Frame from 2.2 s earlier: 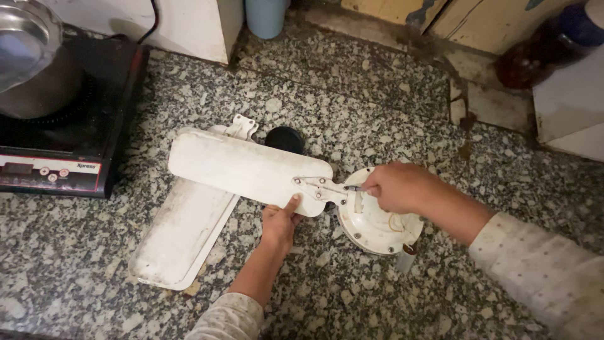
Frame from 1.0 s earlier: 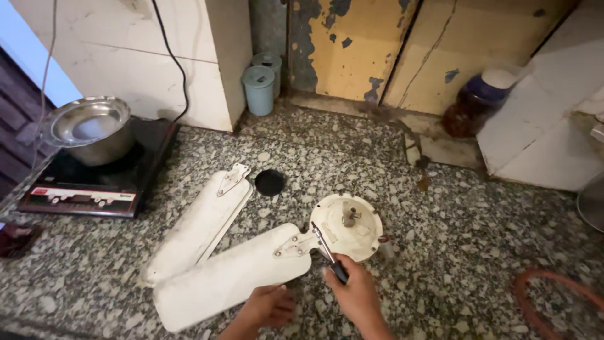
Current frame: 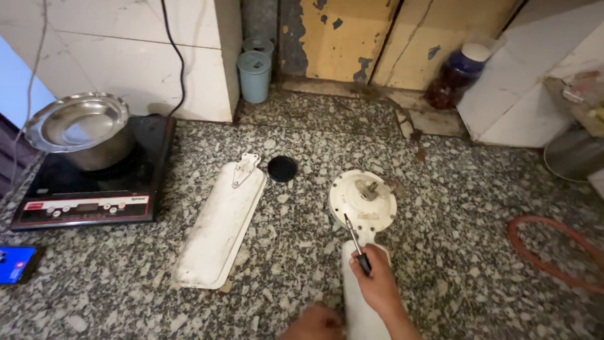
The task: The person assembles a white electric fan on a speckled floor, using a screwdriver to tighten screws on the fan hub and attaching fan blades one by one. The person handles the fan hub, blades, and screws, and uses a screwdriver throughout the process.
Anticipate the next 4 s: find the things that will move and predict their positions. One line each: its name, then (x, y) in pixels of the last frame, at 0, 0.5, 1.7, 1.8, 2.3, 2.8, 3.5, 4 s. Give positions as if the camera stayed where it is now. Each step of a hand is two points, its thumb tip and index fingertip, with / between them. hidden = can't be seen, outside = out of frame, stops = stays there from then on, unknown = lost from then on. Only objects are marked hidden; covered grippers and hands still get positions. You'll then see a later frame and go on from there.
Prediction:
black-handled screwdriver: (358, 246) (372, 242) (335, 191) (335, 193) (328, 191) (323, 193) (327, 193) hidden
white fan hub with one blade: (363, 201) (352, 202) stops
left hand: (335, 327)/(333, 321) (321, 232)/(317, 229) (334, 215)/(327, 207) stops
right hand: (352, 260)/(358, 255) (373, 254)/(378, 245) (342, 198)/(335, 192) (342, 200)/(337, 197) (338, 188)/(335, 191) (346, 199)/(347, 199) (349, 197)/(349, 198) (342, 198)/(342, 197)

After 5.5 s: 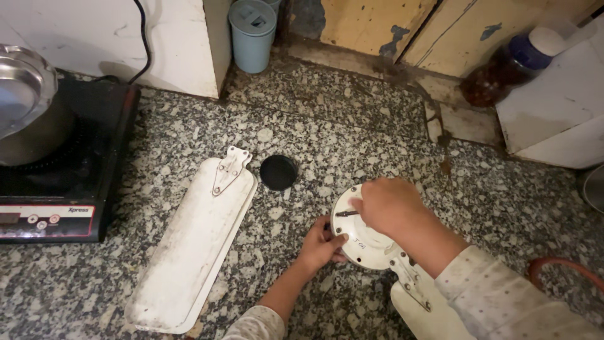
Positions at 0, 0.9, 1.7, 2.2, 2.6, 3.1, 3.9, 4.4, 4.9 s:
left hand: (345, 237)/(336, 220) (346, 236)/(337, 220) (346, 236)/(337, 219) (346, 236)/(337, 220) (346, 237)/(337, 220) (347, 236)/(337, 220) (347, 236)/(336, 220) (347, 237)/(329, 208) (351, 239)/(337, 201)
right hand: (354, 204)/(373, 205) (359, 218)/(373, 207) (361, 220)/(369, 202) (358, 213)/(378, 212) (354, 217)/(371, 213) (361, 213)/(374, 206) (361, 219)/(374, 211) (361, 211)/(378, 213) (365, 221)/(377, 210)

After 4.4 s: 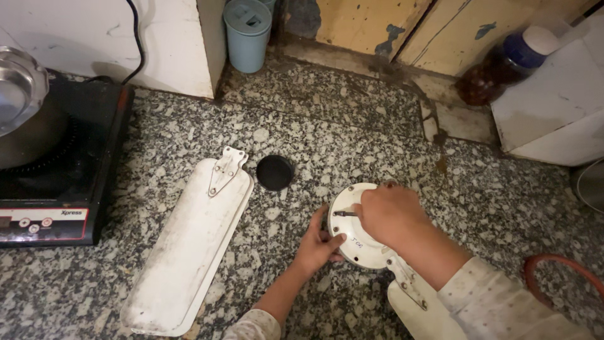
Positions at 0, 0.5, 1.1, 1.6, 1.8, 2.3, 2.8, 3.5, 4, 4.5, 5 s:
black-handled screwdriver: (350, 213) (356, 214) (355, 210) (360, 211) (350, 211) (362, 213) (377, 215) (370, 218) (365, 217) (361, 213) (353, 215)
left hand: (343, 237)/(325, 208) (347, 239)/(333, 200) (343, 237)/(340, 206) (338, 229)/(340, 207) (332, 220)/(340, 208) (329, 215)/(335, 209) (330, 217)/(335, 209) (344, 228)/(331, 202) stops
right hand: (357, 211)/(374, 213) (361, 221)/(373, 210) (363, 209)/(379, 214) (362, 218)/(372, 205) (359, 211)/(373, 214) (368, 219)/(380, 209) (383, 227)/(397, 213) (377, 227)/(380, 220) (374, 226)/(377, 219) (366, 217)/(373, 211) (361, 215)/(381, 219)

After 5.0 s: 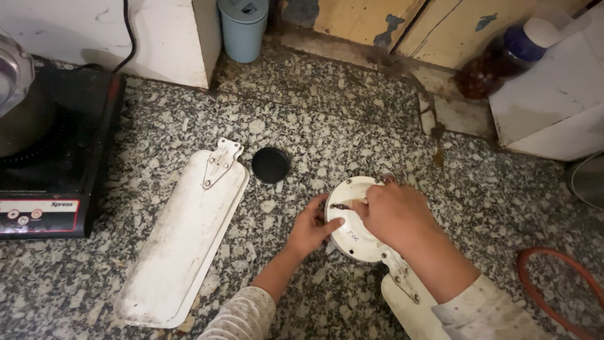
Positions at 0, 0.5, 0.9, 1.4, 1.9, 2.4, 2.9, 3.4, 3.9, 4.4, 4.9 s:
black-handled screwdriver: (349, 207) (353, 205) (352, 206) (356, 206) (352, 206) (354, 206) (357, 207) (351, 206) (356, 206) (362, 207) (376, 207)
left hand: (342, 222)/(330, 195) (342, 222)/(329, 196) (342, 222)/(329, 195) (341, 223)/(328, 195) (341, 222)/(329, 196) (340, 223)/(328, 195) (340, 223)/(328, 195) (340, 222)/(328, 195) (341, 224)/(335, 194) (331, 211)/(335, 201) (333, 208)/(333, 199)
right hand: (357, 207)/(377, 211) (362, 208)/(374, 205) (361, 209)/(380, 205) (358, 212)/(370, 199) (359, 203)/(379, 210) (362, 209)/(371, 205) (357, 213)/(367, 201) (359, 206)/(379, 211) (364, 211)/(377, 210) (365, 212)/(375, 203) (383, 216)/(386, 201)

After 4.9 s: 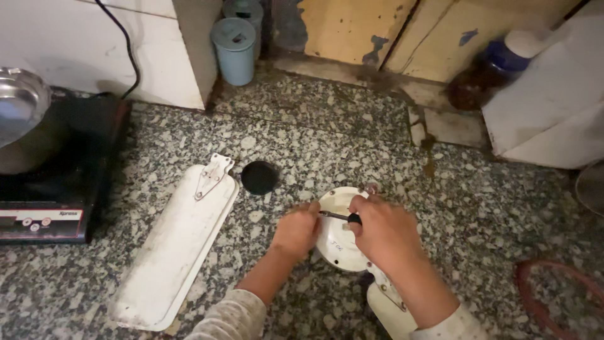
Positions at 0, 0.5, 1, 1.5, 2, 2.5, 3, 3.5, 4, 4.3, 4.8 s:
black-handled screwdriver: (346, 217) (363, 213) (342, 209) (335, 209) (325, 208) (326, 207) (325, 208) stops
right hand: (353, 227)/(356, 212) (371, 225)/(377, 213) (347, 221)/(351, 212) (337, 221)/(344, 212) (328, 221)/(331, 211) (329, 220)/(331, 209) (327, 221)/(329, 211) (327, 223)/(330, 211) stops

